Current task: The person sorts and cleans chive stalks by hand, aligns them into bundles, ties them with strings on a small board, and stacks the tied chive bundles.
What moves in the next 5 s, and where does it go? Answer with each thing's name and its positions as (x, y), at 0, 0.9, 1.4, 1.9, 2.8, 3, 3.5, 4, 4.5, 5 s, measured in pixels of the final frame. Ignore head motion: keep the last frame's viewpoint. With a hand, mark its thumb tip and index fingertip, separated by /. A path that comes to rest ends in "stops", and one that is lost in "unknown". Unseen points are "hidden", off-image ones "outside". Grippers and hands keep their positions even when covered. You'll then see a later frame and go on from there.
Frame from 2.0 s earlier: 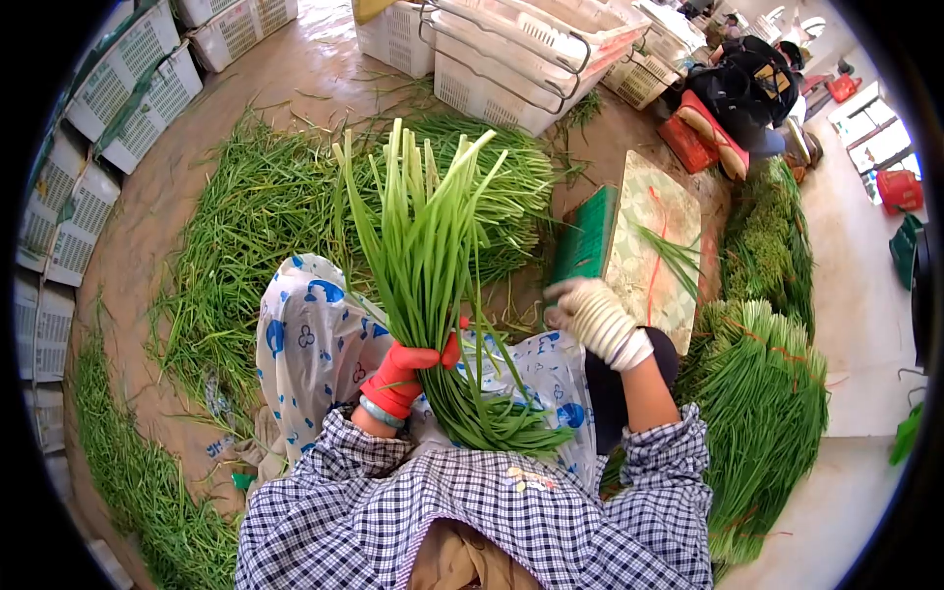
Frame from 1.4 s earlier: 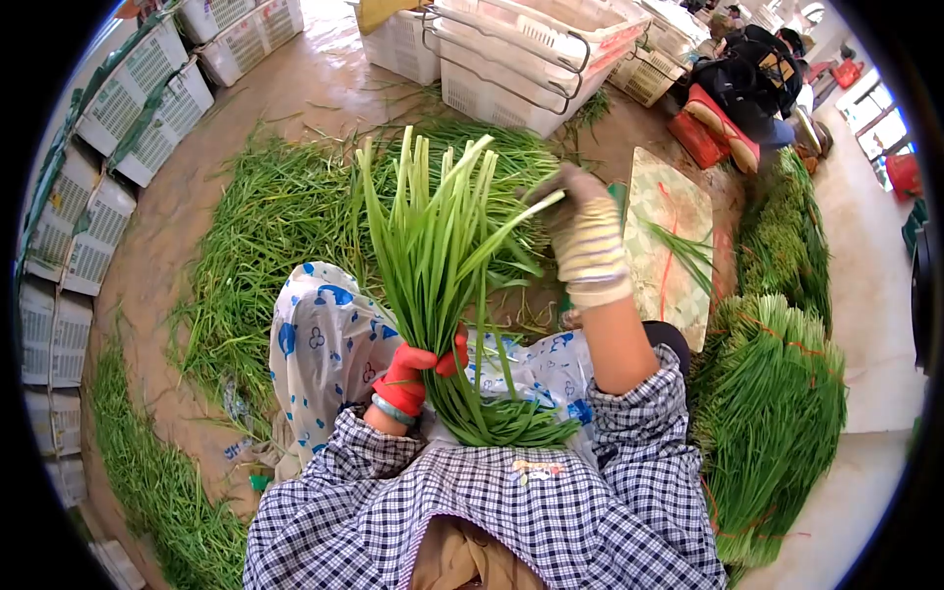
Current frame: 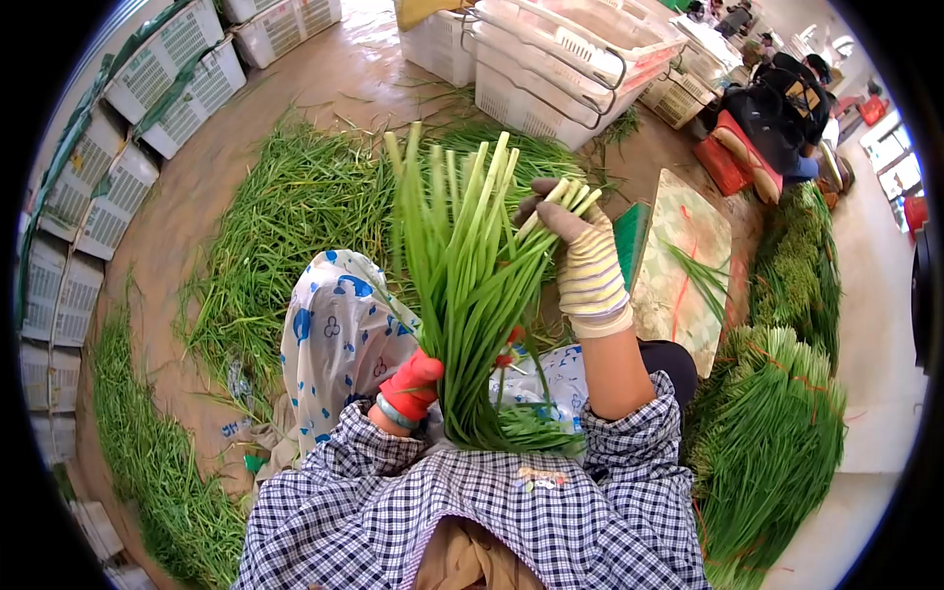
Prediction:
large bunch of green chives: (457, 310) (444, 321) (406, 346) (449, 325) (457, 328) (447, 329) (454, 331) (447, 324) (444, 324) (379, 322)
small bunch of green chives: (516, 265) (530, 290) (634, 277) (523, 284) (537, 299) (554, 301) (551, 315) (518, 308) (512, 316) (640, 263)
left hand: (439, 362)/(486, 325) (420, 280)/(442, 231) (368, 291)/(387, 248) (451, 303)/(461, 267) (461, 326)/(474, 274) (452, 331)/(467, 280) (463, 324)/(476, 282) (451, 302)/(464, 273) (454, 309)/(456, 271) (361, 279)/(366, 248)
right hand: (540, 208)/(539, 185) (575, 218)/(567, 214) (740, 215)/(736, 214) (478, 211)/(483, 211) (507, 220)/(512, 226) (511, 234)/(524, 243) (519, 239)/(522, 225) (487, 245)/(480, 220) (500, 245)/(487, 228) (719, 229)/(706, 205)

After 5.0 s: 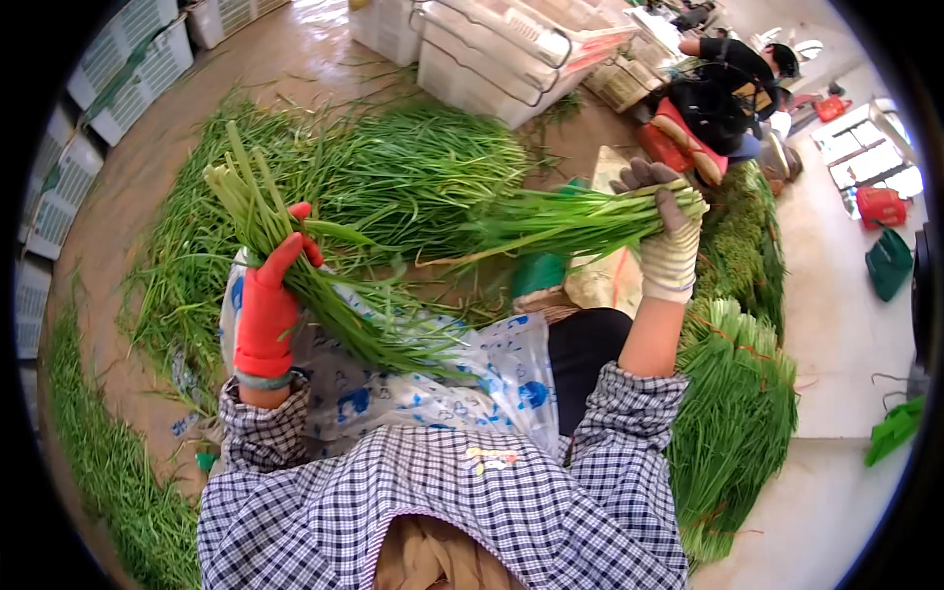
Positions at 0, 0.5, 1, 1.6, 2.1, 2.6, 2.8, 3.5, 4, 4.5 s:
large bunch of green chives: (317, 288) (452, 245) (435, 227) (312, 247) (350, 256) (356, 274) (368, 276) (383, 283) (388, 284) (489, 268)
small bunch of green chives: (583, 221) (529, 264) (489, 279) (628, 204) (680, 201) (801, 227) (782, 230) (655, 259) stops
left hand: (299, 242)/(304, 212) (498, 244)/(492, 211) (480, 229)/(468, 185) (300, 170)/(280, 137) (362, 202)/(351, 162) (354, 220)/(350, 194) (362, 219)/(359, 198) (378, 214)/(364, 188) (386, 215)/(372, 186) (511, 246)/(503, 220)
right hand: (663, 188)/(649, 167) (570, 220)/(554, 193) (505, 225)/(492, 205) (742, 200)/(732, 182) (786, 220)/(779, 216) (866, 234)/(867, 224) (800, 203)/(801, 189) (604, 217)/(600, 214) (586, 227)/(598, 204) (652, 273)/(648, 270)

